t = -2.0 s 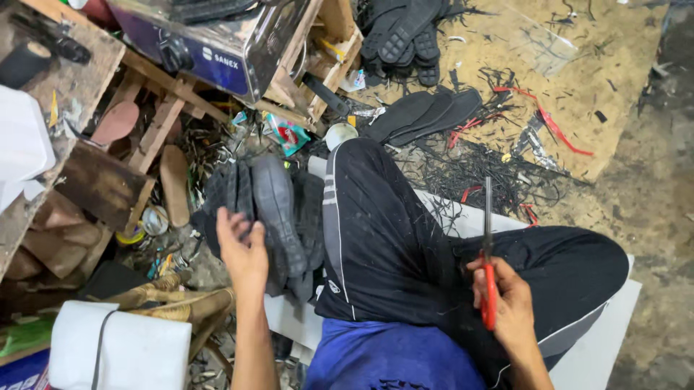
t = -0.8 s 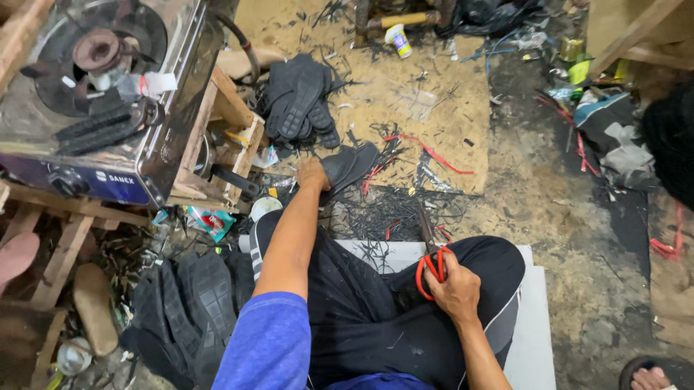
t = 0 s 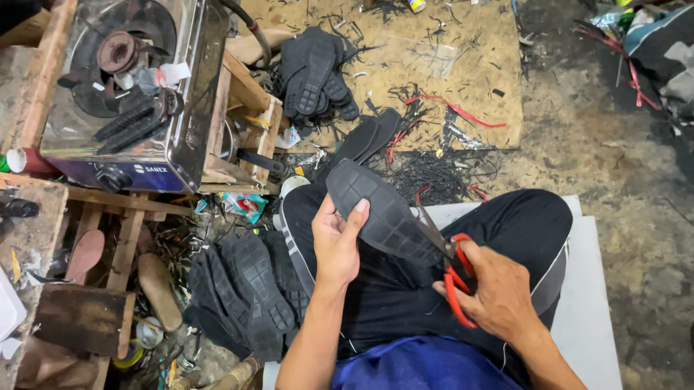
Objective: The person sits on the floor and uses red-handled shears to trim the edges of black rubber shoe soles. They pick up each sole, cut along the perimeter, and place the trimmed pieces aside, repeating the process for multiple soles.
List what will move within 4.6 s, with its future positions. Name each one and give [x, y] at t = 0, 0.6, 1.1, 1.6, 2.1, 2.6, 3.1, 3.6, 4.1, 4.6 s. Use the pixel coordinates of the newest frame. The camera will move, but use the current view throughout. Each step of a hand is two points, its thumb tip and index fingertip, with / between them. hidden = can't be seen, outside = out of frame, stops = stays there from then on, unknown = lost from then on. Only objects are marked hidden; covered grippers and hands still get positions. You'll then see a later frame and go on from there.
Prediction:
red-handled shears: [450, 255] [440, 251] [439, 254] [442, 260] [438, 250] [448, 249] [441, 243] [450, 260] [480, 244] [433, 264]
black rubber shoe sole: [385, 217] [382, 223] [381, 231] [376, 234] [387, 247] [376, 252] [376, 260] [359, 273] [336, 171] [331, 207]
left hand: [364, 205]/[358, 182] [367, 214]/[362, 193] [370, 220]/[366, 196] [368, 223]/[361, 194] [383, 238]/[378, 208] [376, 240]/[375, 208] [381, 256]/[383, 218] [365, 272]/[380, 237] [292, 196]/[266, 176] [368, 227]/[328, 197]
right hand: [440, 285]/[460, 251] [423, 285]/[454, 251] [424, 288]/[450, 252] [429, 296]/[448, 257] [424, 284]/[449, 249] [435, 286]/[453, 249] [430, 287]/[455, 246] [453, 300]/[470, 256] [465, 266]/[472, 262] [423, 295]/[441, 265]

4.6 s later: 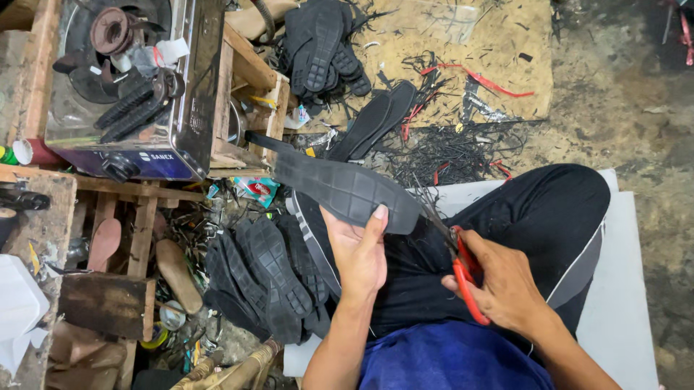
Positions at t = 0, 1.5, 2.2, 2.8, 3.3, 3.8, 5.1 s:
red-handled shears: [453, 247] [434, 242] [433, 236] [433, 236] [442, 246] [435, 252] [449, 241]
black rubber shoe sole: [345, 191] [336, 192] [349, 197] [352, 198] [345, 203] [328, 192] [318, 197]
left hand: [384, 211]/[341, 180] [359, 209]/[331, 179] [375, 219]/[349, 186] [374, 223]/[354, 189] [344, 217]/[329, 177] [323, 213]/[327, 176] [335, 207]/[311, 180]
right hand: [443, 279]/[461, 247] [424, 281]/[452, 245] [424, 275]/[449, 237] [424, 274]/[446, 235] [435, 276]/[461, 266] [431, 286]/[454, 273] [439, 269]/[459, 259]

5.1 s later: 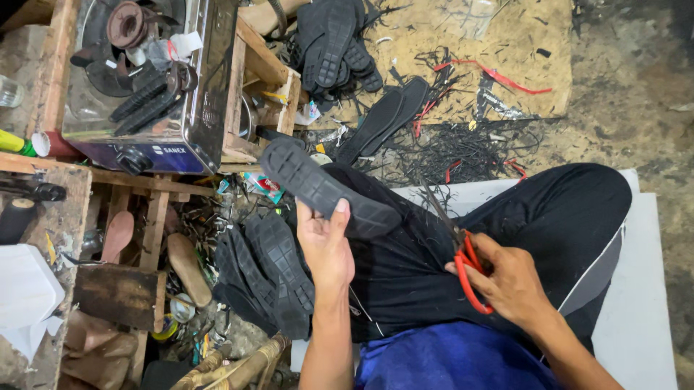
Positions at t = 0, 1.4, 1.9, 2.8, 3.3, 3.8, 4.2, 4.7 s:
red-handled shears: [460, 241] [436, 234] [443, 230] [457, 248] [460, 267] [481, 241] [448, 247] [436, 243]
black rubber shoe sole: [327, 193] [393, 228] [380, 238] [359, 255] [348, 268] [286, 101] [323, 205] [322, 206]
left hand: [345, 203]/[321, 176] [391, 219]/[374, 195] [382, 222]/[369, 188] [369, 255]/[382, 210] [362, 272]/[388, 237] [287, 194]/[250, 178] [370, 212]/[330, 180] [365, 220]/[322, 183]
right hand: [449, 268]/[470, 259] [431, 268]/[456, 235] [437, 268]/[464, 233] [460, 282]/[477, 242] [466, 308]/[473, 266] [472, 269]/[478, 257] [439, 285]/[459, 248] [429, 282]/[452, 239]

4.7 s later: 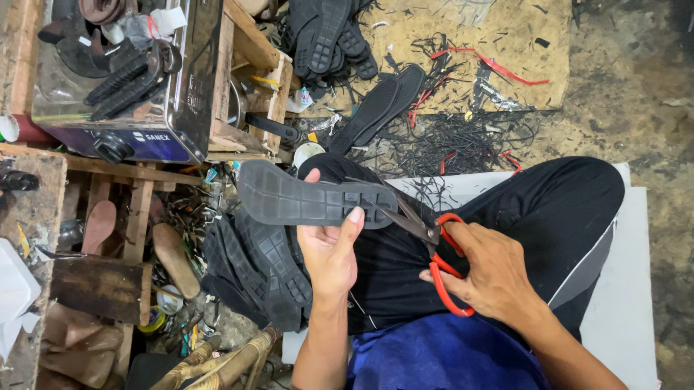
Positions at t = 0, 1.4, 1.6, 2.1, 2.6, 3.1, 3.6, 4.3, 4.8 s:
red-handled shears: [432, 236] [436, 243] [438, 250] [433, 241] [443, 243] [439, 247] [452, 240] [459, 246] [461, 254]
black rubber shoe sole: [316, 198] [327, 187] [325, 181] [343, 183] [339, 185] [349, 194] [350, 199] [333, 193] [332, 188]
left hand: [360, 213]/[316, 174] [359, 215]/[333, 179] [356, 214]/[332, 176] [373, 223]/[353, 182] [348, 209]/[332, 184] [360, 212]/[343, 184] [368, 216]/[343, 189] [337, 204]/[317, 181] [335, 199]/[313, 173]
right hand: [423, 276]/[448, 233] [433, 278]/[453, 243] [433, 285]/[456, 251] [427, 278]/[452, 244] [436, 279]/[455, 239] [438, 279]/[458, 251] [439, 271]/[457, 243] [451, 283]/[471, 246] [456, 288]/[470, 257]

